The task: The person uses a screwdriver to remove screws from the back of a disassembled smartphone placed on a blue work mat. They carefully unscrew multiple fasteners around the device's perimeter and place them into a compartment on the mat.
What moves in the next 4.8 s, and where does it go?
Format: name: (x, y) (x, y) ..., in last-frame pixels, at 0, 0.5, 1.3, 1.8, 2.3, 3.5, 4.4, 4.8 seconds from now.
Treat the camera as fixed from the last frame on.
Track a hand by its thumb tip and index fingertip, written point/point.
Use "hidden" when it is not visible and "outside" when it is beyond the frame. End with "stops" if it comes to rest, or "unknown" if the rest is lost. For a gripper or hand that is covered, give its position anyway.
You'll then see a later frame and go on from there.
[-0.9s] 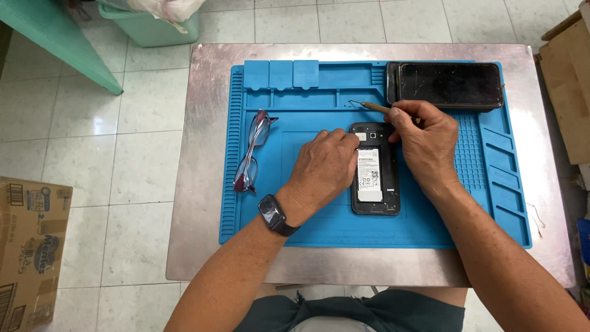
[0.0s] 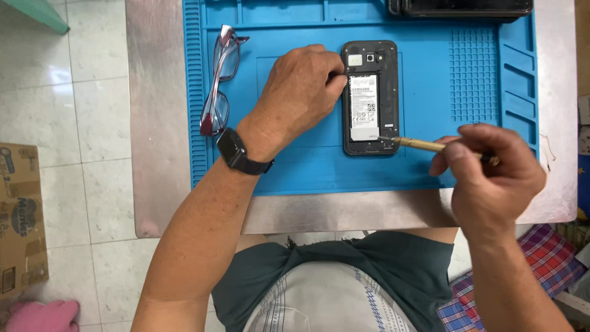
gold precision screwdriver: (440, 148) (423, 162) (408, 165) (408, 168) (414, 171) (403, 159) (388, 159) (385, 157)
left hand: (335, 75)/(332, 87) (335, 77)/(325, 89) (339, 76)/(330, 87) (340, 76)/(329, 90) (339, 87)/(335, 91) (349, 160)/(337, 141) stops
right hand: (450, 140)/(459, 136) (434, 152)/(447, 148) (419, 158)/(430, 154) (418, 170)/(434, 163) (424, 177)/(445, 172) (399, 159)/(412, 166) (388, 155)/(398, 162) (386, 151)/(392, 155)

